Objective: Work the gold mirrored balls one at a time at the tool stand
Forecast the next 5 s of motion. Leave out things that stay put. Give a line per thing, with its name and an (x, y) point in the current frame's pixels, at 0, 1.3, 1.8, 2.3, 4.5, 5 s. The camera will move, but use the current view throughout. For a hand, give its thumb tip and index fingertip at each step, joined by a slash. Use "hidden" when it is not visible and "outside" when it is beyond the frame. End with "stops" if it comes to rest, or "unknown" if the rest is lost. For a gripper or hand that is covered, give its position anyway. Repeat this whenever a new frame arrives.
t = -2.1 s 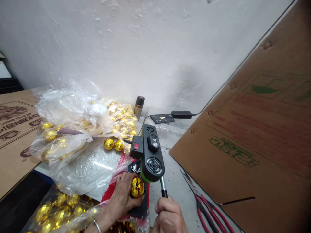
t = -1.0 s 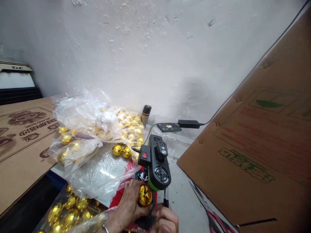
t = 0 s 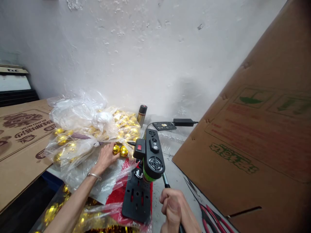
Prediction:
gold mirrored ball: (116, 150) (140, 190) (139, 192) (140, 192) hidden hidden
gold mirrored ball: (124, 151) (124, 151) (124, 151) (124, 151) (122, 150) (132, 187)
drill press lever with black grip: (168, 188) (170, 188) (168, 189) (165, 195) hidden (169, 187)
left hand: (118, 153)/(118, 147) (142, 198)/(139, 183) (141, 200)/(140, 186) (142, 200)/(142, 185) (126, 149)/(123, 149) (136, 190)/(133, 178)
right hand: (170, 192)/(160, 213) (170, 192)/(161, 210) (169, 198)/(160, 218) (168, 209)/(154, 222) unknown

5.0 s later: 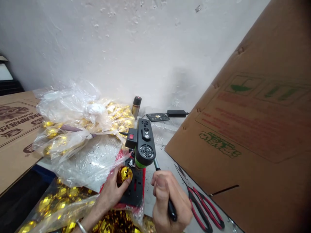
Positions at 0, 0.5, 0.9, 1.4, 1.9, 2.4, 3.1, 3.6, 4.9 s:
gold mirrored ball: (126, 175) (132, 180) (133, 179) (134, 180) (134, 180) (135, 179) (119, 209) hidden hidden
gold mirrored ball: hidden hidden hidden hidden hidden hidden hidden (122, 147) (129, 174)
drill press lever with black grip: (159, 172) (158, 174) (157, 178) (155, 180) (155, 180) (150, 183) (153, 178) (157, 173) (160, 173)
left hand: (129, 178)/(127, 167) (135, 185)/(133, 173) (135, 186)/(134, 175) (136, 186)/(135, 174) (135, 187)/(136, 174) (138, 188)/(136, 173) (119, 162)/(122, 158) (126, 148)/(124, 146) (132, 179)/(128, 166)
right hand: (159, 177)/(152, 193) (157, 182)/(151, 199) (156, 188)/(147, 205) (156, 192)/(145, 207) (157, 195)/(146, 205) (148, 198)/(139, 204) unknown

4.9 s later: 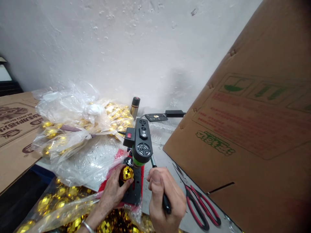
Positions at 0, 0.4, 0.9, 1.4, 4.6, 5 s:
gold mirrored ball: (127, 173) (131, 173) (131, 178) (132, 178) hidden hidden
gold mirrored ball: hidden hidden hidden hidden (116, 155) (117, 177)
drill press lever with black grip: (155, 170) (156, 170) (155, 171) (152, 176) (154, 170) (154, 170)
left hand: (130, 177)/(126, 165) (134, 178)/(129, 166) (134, 185)/(132, 170) (135, 184)/(134, 171) (115, 145)/(119, 151) (123, 175)/(121, 166)
right hand: (155, 175)/(149, 188) (155, 175)/(149, 191) (153, 178)/(147, 193) (152, 189)/(142, 199) (156, 174)/(148, 190) (154, 173)/(147, 188)

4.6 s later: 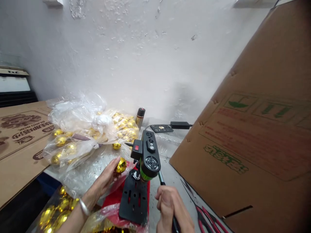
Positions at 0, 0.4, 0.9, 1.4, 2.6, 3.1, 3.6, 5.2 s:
gold mirrored ball: (121, 166) (122, 190) (132, 190) (135, 189) (137, 194) (137, 194) (138, 193) hidden
gold mirrored ball: (117, 146) (117, 146) (117, 146) (117, 146) (117, 146) (117, 146) (117, 146) (117, 156)
drill press lever with black grip: (163, 186) (164, 186) (164, 187) (164, 187) (160, 192) (160, 194) (160, 194) (162, 186)
left hand: (121, 156)/(123, 162) (128, 189)/(126, 179) (134, 199)/(135, 182) (138, 197)/(139, 183) (138, 203)/(138, 187) (139, 202)/(139, 185) (140, 203)/(140, 185) (123, 151)/(120, 153)
right hand: (166, 190)/(158, 208) (164, 189)/(157, 205) (163, 192)/(156, 206) (163, 193)/(156, 207) (161, 206)/(151, 220) (161, 209)/(151, 220) (159, 210)/(149, 220) (164, 191)/(156, 212)

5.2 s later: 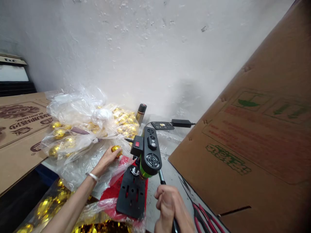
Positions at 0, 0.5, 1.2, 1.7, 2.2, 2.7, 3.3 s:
gold mirrored ball: (117, 151) (132, 186) (135, 189) stops
drill press lever with black grip: (163, 184) (164, 180) (164, 183) (161, 191) (161, 191) (161, 192) (157, 192)
left hand: (123, 146)/(120, 149) (135, 192)/(133, 175) (137, 197)/(137, 180) (135, 198)/(137, 182) (135, 197)/(137, 181) (136, 198)/(138, 181) (138, 200)/(138, 181)
right hand: (166, 190)/(156, 211) (167, 185)/(160, 203) (165, 191)/(157, 206) (161, 204)/(150, 216) (162, 206)/(150, 218) (161, 207)/(150, 216) (154, 210)/(142, 217)

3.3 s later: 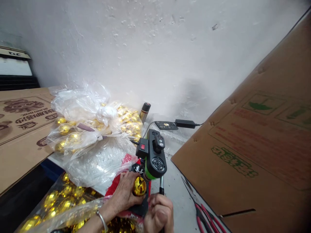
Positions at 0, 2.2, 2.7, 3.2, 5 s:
knotted clear plastic bag of gold balls: (86, 129) (88, 123) (96, 118) (88, 128) (88, 130)
drill press lever with black grip: (162, 192) hidden (172, 184) stops
left hand: (140, 198)/(141, 180) (76, 76)/(83, 91) (88, 54)/(90, 63) (64, 112)/(57, 102) (130, 183)/(125, 184)
right hand: (161, 210)/(148, 216) (101, 131)/(107, 120) (112, 119)/(121, 113) (109, 132)/(115, 121) unknown

